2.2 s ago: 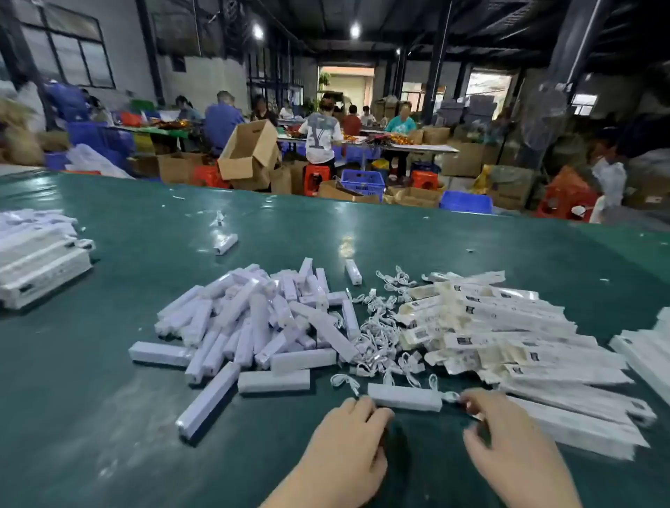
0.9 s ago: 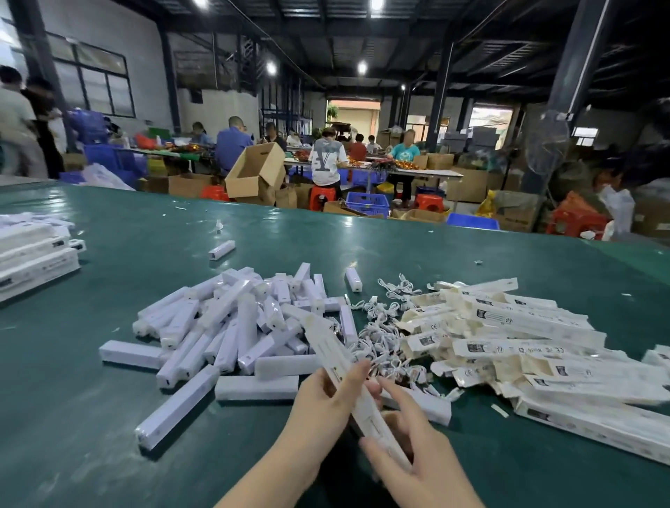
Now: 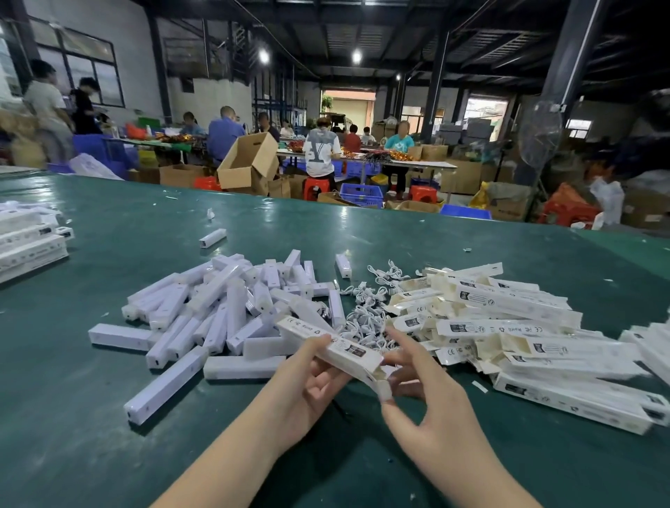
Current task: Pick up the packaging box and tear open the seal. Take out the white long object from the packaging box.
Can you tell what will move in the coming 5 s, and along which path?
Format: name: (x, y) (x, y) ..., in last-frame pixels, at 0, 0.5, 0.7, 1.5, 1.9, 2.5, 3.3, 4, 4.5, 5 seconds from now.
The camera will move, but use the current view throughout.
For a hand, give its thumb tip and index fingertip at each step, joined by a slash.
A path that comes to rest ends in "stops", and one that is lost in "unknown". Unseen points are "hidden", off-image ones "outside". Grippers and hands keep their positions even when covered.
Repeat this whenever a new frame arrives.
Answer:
white printed packaging box: (333, 351) (328, 347) (331, 351) (324, 338) (324, 339) (344, 349) (282, 312) (339, 324) (344, 362) (341, 370)
white bar lamp: (272, 347) (272, 347) (272, 347) (272, 347) (272, 347) (272, 347) (272, 347) (423, 344) (453, 341) (439, 360)
left hand: (334, 338)/(343, 340) (345, 339)/(354, 343) (344, 342)/(353, 344) (343, 338)/(355, 335) (342, 336)/(353, 332) (359, 350)/(379, 347) (260, 342)/(253, 341) (342, 342)/(334, 356) (347, 376)/(341, 359) (327, 373)/(334, 352)
right hand: (378, 397)/(375, 334) (366, 397)/(357, 368) (363, 395)/(374, 374) (363, 396)/(361, 405) (373, 381)/(372, 385) (359, 414)/(384, 350) (374, 405)/(365, 373) (434, 347)/(435, 327) (454, 335)/(465, 330) (438, 352)/(448, 341)

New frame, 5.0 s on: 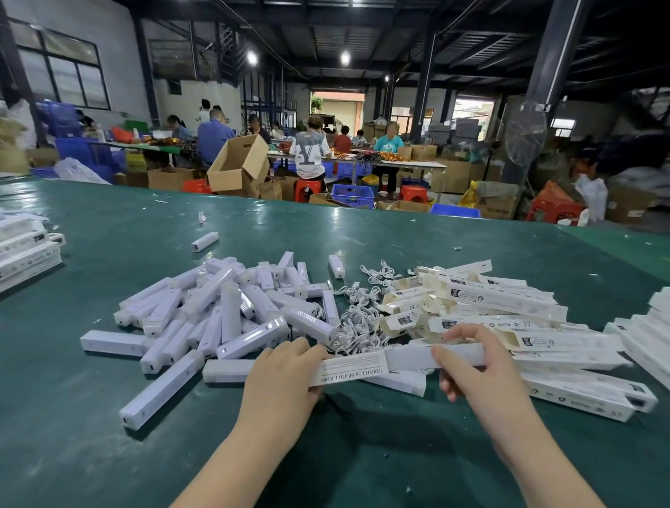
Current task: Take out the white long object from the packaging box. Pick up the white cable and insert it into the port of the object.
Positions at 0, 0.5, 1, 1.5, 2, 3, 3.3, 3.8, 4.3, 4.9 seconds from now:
white printed packaging box: (337, 370) (345, 373) (338, 359) (351, 372) (350, 372) (329, 353) (330, 373) (326, 374) (328, 374) (341, 373)
white bar lamp: (431, 357) (422, 355) (393, 326) hidden hidden hidden hidden hidden hidden hidden
coiled white cable: hidden hidden hidden hidden hidden (416, 354) (374, 372) (366, 377) (380, 371) (403, 354)
left hand: (323, 374)/(329, 353) (331, 394)/(336, 378) (324, 371)/(316, 369) (334, 384)/(345, 370) (332, 385)/(337, 377) (344, 366)/(343, 367) (367, 374)/(374, 379) (373, 380)/(372, 380) (376, 369)/(365, 375) (329, 377)/(321, 376)
right hand: (430, 349)/(440, 339) (415, 344)/(447, 320) (384, 362)/(415, 324) (408, 359)/(400, 337) (401, 362)/(386, 344) (421, 357)/(416, 349) (377, 387)/(379, 359) (357, 410)/(360, 347) (373, 386)/(381, 357) (400, 365)/(405, 340)

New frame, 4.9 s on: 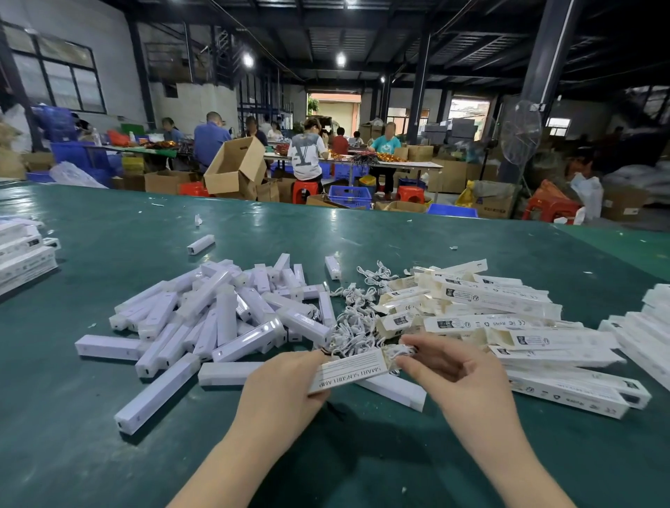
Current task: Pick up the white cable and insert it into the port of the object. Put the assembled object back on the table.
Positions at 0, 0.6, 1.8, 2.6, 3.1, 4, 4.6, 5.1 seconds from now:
white printed packaging box: (337, 374) (340, 377) (342, 368) (353, 376) (352, 377) (377, 364) (484, 427) (579, 409)
left hand: (325, 378)/(317, 377) (325, 387)/(322, 381) (343, 374)/(318, 388) (340, 382)/(339, 371) (339, 381)/(335, 376) (365, 391)/(359, 371) (361, 385)/(371, 372) (352, 388)/(367, 393)
right hand: (395, 365)/(400, 340) (390, 378)/(392, 362) (383, 360)/(370, 339) (401, 353)/(391, 337) (393, 360)/(382, 339) (412, 348)/(417, 312) (482, 345)/(474, 316) (466, 388)/(449, 342)

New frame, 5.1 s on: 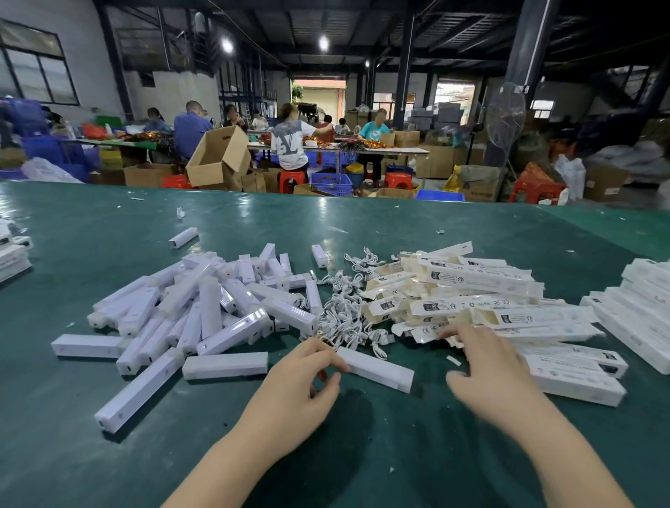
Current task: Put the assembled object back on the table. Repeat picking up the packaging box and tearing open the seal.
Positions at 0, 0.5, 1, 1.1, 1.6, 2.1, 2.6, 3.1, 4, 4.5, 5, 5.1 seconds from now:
white bar lamp: (375, 369) (356, 391) (352, 397) (350, 403) stops
white bar lamp: (225, 366) (225, 366) (255, 371) (255, 371) (243, 377) stops
white printed packaging box: (534, 315) (534, 315) (534, 315) (534, 315) (527, 314) (530, 316) (532, 316) (533, 314) (499, 320) (317, 323) (338, 316) (338, 315)
left hand: (338, 374)/(354, 378) (318, 367)/(335, 343) (281, 363)/(303, 341) (290, 361)/(312, 344) (298, 365)/(322, 359) (298, 364)/(323, 364) (298, 363)/(322, 367) (299, 364)/(322, 366) (302, 361)/(321, 347) (307, 307)/(344, 335) (323, 322)/(358, 335) (323, 323)/(356, 336)
right hand: (451, 368)/(434, 323) (389, 391)/(364, 370) (396, 376)/(373, 347) (419, 361)/(404, 316) (468, 349)/(464, 306) (455, 333)/(474, 305) (461, 332)/(477, 311) (470, 319)/(494, 303) (431, 328)/(434, 309) (307, 406)/(290, 394) (310, 397)/(331, 350) (317, 391)/(340, 345)

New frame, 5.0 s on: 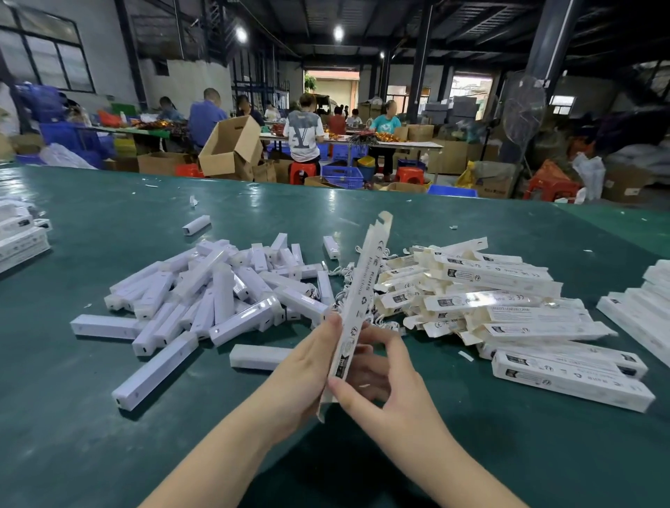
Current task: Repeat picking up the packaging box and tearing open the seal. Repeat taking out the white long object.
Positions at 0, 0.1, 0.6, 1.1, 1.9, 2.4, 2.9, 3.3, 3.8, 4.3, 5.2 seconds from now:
white bar lamp: (372, 389) (372, 389) (372, 389) (372, 389) (372, 389) (372, 389) hidden hidden hidden (383, 379) (443, 311)
white printed packaging box: (357, 304) (357, 303) (297, 325) (303, 328) (306, 326) (321, 332) (334, 338) (317, 333) (340, 337) (279, 303) (342, 333)
left hand: (337, 310)/(371, 326) (338, 312)/(371, 326) (329, 323)/(341, 320) (340, 321)/(351, 324) (341, 321)/(354, 325) (346, 330)/(367, 341) (356, 338)/(378, 347) (340, 350)/(370, 343) (360, 360)/(389, 365) (311, 312)/(310, 313) (321, 348)/(318, 332)
right hand: (324, 385)/(347, 339) (331, 379)/(355, 334) (360, 360)/(366, 328) (374, 355)/(373, 349) (374, 349)/(372, 337) (360, 367)/(364, 317) (357, 386)/(361, 311) (350, 385)/(344, 336) (353, 406)/(357, 353) (371, 387)/(368, 355) (469, 294)/(458, 286)

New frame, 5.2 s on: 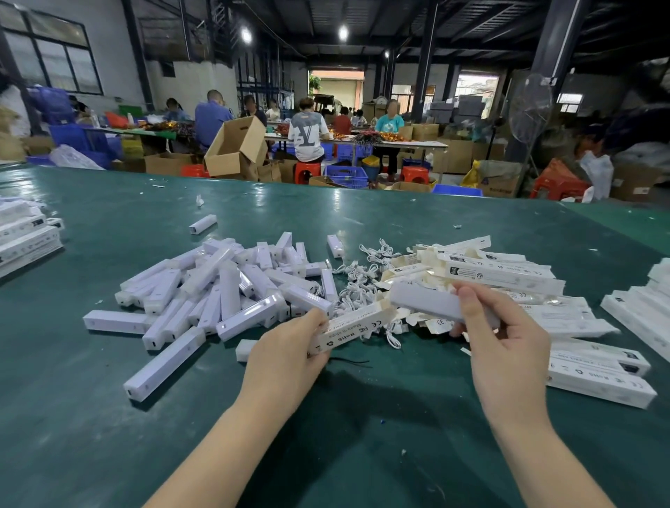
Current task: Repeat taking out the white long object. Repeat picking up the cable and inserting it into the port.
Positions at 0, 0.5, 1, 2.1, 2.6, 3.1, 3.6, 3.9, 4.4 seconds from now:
white bar lamp: (442, 304) (438, 325) (432, 326) (414, 307) hidden hidden hidden hidden hidden
white printed packaging box: (345, 328) (340, 336) (340, 340) (350, 336) (308, 310) (308, 317) (312, 319) (320, 320) (333, 348)
coiled white cable: (394, 334) (394, 334) (394, 334) (394, 334) (394, 334) (394, 334) (388, 348) (379, 348) (369, 362)
left hand: (325, 343)/(322, 327) (325, 348)/(318, 344) (332, 352)/(317, 349) (349, 352)/(332, 356) (335, 311)/(329, 321) (332, 316)/(329, 321) (336, 318)/(332, 323) (345, 323)/(338, 328) (372, 353)/(367, 340)
right hand: (469, 289)/(458, 281) (454, 302)/(438, 302) (449, 303)/(431, 298) (436, 313)/(423, 298) (388, 362)/(378, 340) (387, 345)/(392, 346) (372, 364)/(372, 331) (388, 367)/(369, 339) (393, 364)/(363, 345)

